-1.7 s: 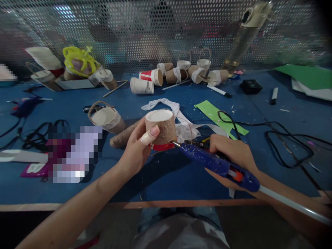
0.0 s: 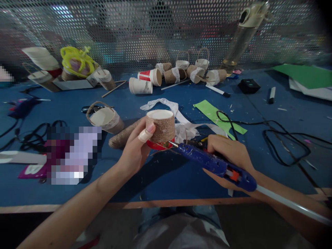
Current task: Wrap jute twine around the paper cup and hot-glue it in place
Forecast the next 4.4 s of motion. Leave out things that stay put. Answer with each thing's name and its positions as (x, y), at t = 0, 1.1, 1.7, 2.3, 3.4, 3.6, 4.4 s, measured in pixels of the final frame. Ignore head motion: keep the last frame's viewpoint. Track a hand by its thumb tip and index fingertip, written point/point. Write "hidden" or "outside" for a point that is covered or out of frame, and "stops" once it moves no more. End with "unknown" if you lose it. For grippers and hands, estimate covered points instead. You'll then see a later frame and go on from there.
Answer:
twine-wrapped red paper cup: (161, 129) (158, 129) (159, 129) (168, 131) (170, 135) stops
blue hot glue gun: (215, 165) (215, 158) (216, 150) (215, 150) (218, 133) (216, 132) (226, 131)
left hand: (152, 123)/(159, 120) (149, 116)/(155, 117) (149, 117)/(159, 115) (162, 124)/(167, 123) (170, 132)/(167, 120) stops
right hand: (206, 160)/(218, 162) (203, 157)/(220, 159) (206, 150)/(220, 155) (188, 161)/(195, 147) (193, 142)/(199, 144) (193, 143)/(200, 144) (199, 141)/(203, 143)

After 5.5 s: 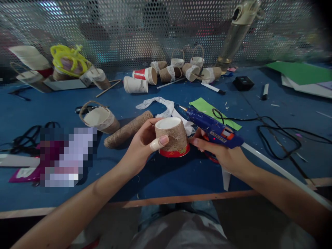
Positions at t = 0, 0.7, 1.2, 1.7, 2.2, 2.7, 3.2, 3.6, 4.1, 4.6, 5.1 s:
twine-wrapped red paper cup: (172, 137) (171, 137) (162, 132) (153, 127) (154, 126) (155, 126) (154, 124) stops
blue hot glue gun: (212, 128) (208, 133) (210, 138) (211, 154) (210, 159) (210, 159) (209, 156) (208, 158) (208, 155) (209, 155) (208, 152)
left hand: (169, 136)/(166, 124) (171, 138)/(173, 122) (156, 126)/(164, 117) (145, 122)/(155, 118) (150, 122)/(156, 114) (147, 122)/(154, 114) (148, 122)/(153, 114) (147, 120)/(155, 113) (141, 118)/(149, 116) (140, 116)/(147, 114) (141, 116)/(147, 114)
right hand: (190, 140)/(200, 141) (187, 146)/(195, 139) (189, 146)/(195, 141) (195, 157)/(207, 158) (198, 157)/(210, 158) (200, 157)/(212, 157) (200, 155)/(213, 156) (198, 156)/(211, 157) (199, 153)/(212, 155) stops

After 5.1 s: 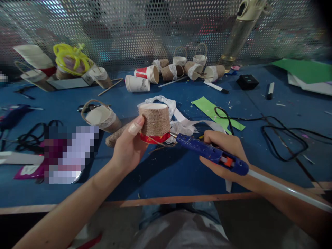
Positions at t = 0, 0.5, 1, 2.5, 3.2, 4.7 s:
twine-wrapped red paper cup: (154, 123) (154, 124) (164, 126) (169, 134) (172, 135) (173, 147)
blue hot glue gun: (211, 152) (211, 147) (211, 143) (218, 135) (213, 132) (204, 131)
left hand: (143, 115)/(148, 113) (143, 113)/(148, 113) (156, 121)/(163, 115) (164, 128)/(167, 124) (166, 130)/(169, 126) (162, 149)/(177, 131)
right hand: (199, 154)/(214, 155) (201, 149)/(214, 152) (185, 160)/(189, 141) (192, 143)/(198, 140) (191, 144)/(197, 139) (188, 145)/(195, 136)

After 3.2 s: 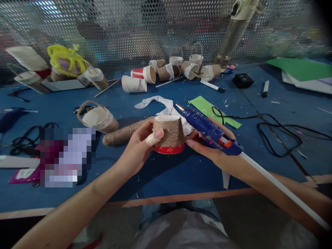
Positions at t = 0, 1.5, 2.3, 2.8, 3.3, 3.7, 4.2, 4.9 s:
twine-wrapped red paper cup: (169, 134) (170, 147) (155, 129) (152, 127) stops
blue hot glue gun: (210, 130) (201, 130) (215, 149) (213, 156) (210, 156) (209, 157) (210, 156) (212, 156)
left hand: (162, 130)/(166, 125) (159, 148)/(173, 130) (143, 120)/(160, 119) (141, 120)/(156, 113) (146, 121)/(155, 111) (149, 123)/(155, 112) (147, 122)/(155, 111) (141, 118)/(153, 113)
right hand: (188, 143)/(194, 138) (185, 144)/(192, 135) (190, 157)/(197, 150) (196, 154)/(209, 156) (199, 153)/(211, 157) (200, 154)/(211, 156) (200, 154)/(212, 156) (200, 151)/(213, 155)

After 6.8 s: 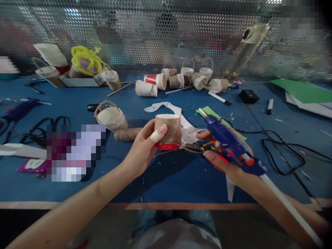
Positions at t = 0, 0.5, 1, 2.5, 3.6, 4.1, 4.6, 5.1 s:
twine-wrapped red paper cup: (168, 132) (171, 134) (175, 136) (178, 141) (164, 131) stops
blue hot glue gun: (231, 143) (220, 147) (219, 139) (216, 142) (218, 164) (216, 169) (216, 167) (218, 163)
left hand: (166, 125)/(169, 123) (170, 127)/(171, 125) (172, 130)/(176, 126) (181, 145)/(180, 128) (157, 123)/(166, 120) (161, 127)/(167, 118) (160, 125)/(165, 118) (156, 122)/(164, 120)
right hand: (203, 152)/(206, 139) (196, 153)/(202, 147) (195, 146)/(203, 146) (194, 152)/(201, 146) (202, 162)/(215, 166) (205, 164)/(217, 166) (204, 163)/(219, 166) (204, 162)/(221, 164)

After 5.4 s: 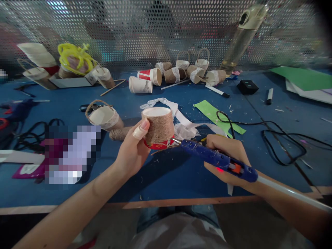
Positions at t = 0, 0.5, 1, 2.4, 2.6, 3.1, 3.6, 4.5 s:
twine-wrapped red paper cup: (158, 128) (158, 127) (159, 129) (168, 134) (170, 135) (173, 137) (175, 138) (176, 138)
blue hot glue gun: (217, 158) (217, 157) (217, 158) (227, 141) (223, 138) (218, 137) (216, 137) (215, 137)
left hand: (146, 118)/(156, 118) (144, 116)/(150, 115) (146, 114)/(156, 114) (165, 126)/(166, 123) (166, 127)/(168, 124) (168, 130)/(171, 127) (170, 129)/(173, 128) (166, 130)/(174, 125)
right hand: (202, 157)/(219, 160) (204, 156)/(220, 158) (202, 157)/(218, 159) (195, 150)/(203, 147) (195, 147)/(201, 144) (193, 146)/(201, 142) (193, 146)/(201, 141) (193, 149)/(202, 141)

